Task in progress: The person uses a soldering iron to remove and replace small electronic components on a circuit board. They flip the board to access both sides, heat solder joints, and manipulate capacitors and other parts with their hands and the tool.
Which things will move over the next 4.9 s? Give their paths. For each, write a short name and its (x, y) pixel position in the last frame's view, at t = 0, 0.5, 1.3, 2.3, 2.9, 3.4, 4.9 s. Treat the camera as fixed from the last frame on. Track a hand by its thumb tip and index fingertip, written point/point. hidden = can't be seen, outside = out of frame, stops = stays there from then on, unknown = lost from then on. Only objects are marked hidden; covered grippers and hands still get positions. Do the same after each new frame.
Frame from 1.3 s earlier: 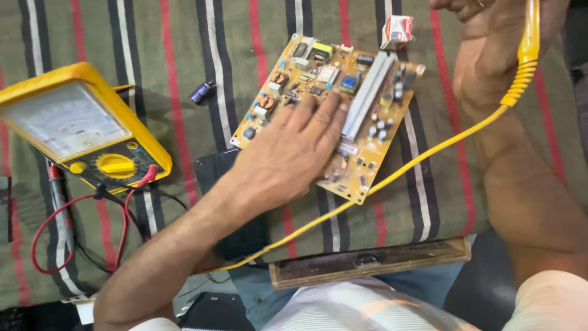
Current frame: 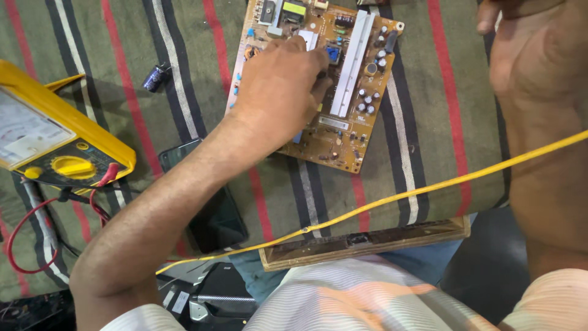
yellow soldering iron: hidden outside (500, 3) (489, 15) (488, 15) (487, 14) (534, 23)
left hand: (324, 82)/(319, 67) (321, 83)/(319, 77) (299, 59)/(312, 42) (305, 64)/(322, 52) (304, 63)/(323, 55) (304, 61)/(324, 54) (267, 29)/(274, 9)
right hand: outside/(516, 4) outside/(504, 1) outside/(508, 13) outside/(499, 28) outside/(500, 28) outside/(492, 22) (564, 2)/(524, 14)

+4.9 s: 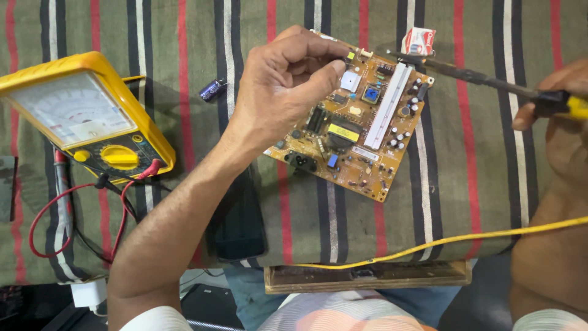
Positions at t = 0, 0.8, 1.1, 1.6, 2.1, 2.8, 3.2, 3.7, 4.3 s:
yellow soldering iron: (549, 101) (508, 115) (500, 117) (497, 118) (498, 118) (497, 118) (500, 120) stops
left hand: (338, 69)/(346, 55) (340, 71)/(344, 56) (342, 72)/(345, 61) (342, 75)/(345, 66) (341, 76)/(345, 67) (340, 74)/(344, 65) (340, 74)/(345, 66) (339, 75)/(349, 65) (341, 76)/(350, 65)
right hand: (576, 90)/(541, 93) (509, 128)/(520, 129) (504, 130)/(518, 132) (499, 130)/(511, 134) (498, 126)/(510, 132) (494, 126)/(512, 130) (495, 124)/(513, 130) (498, 131)/(513, 134) (496, 132)/(507, 131)

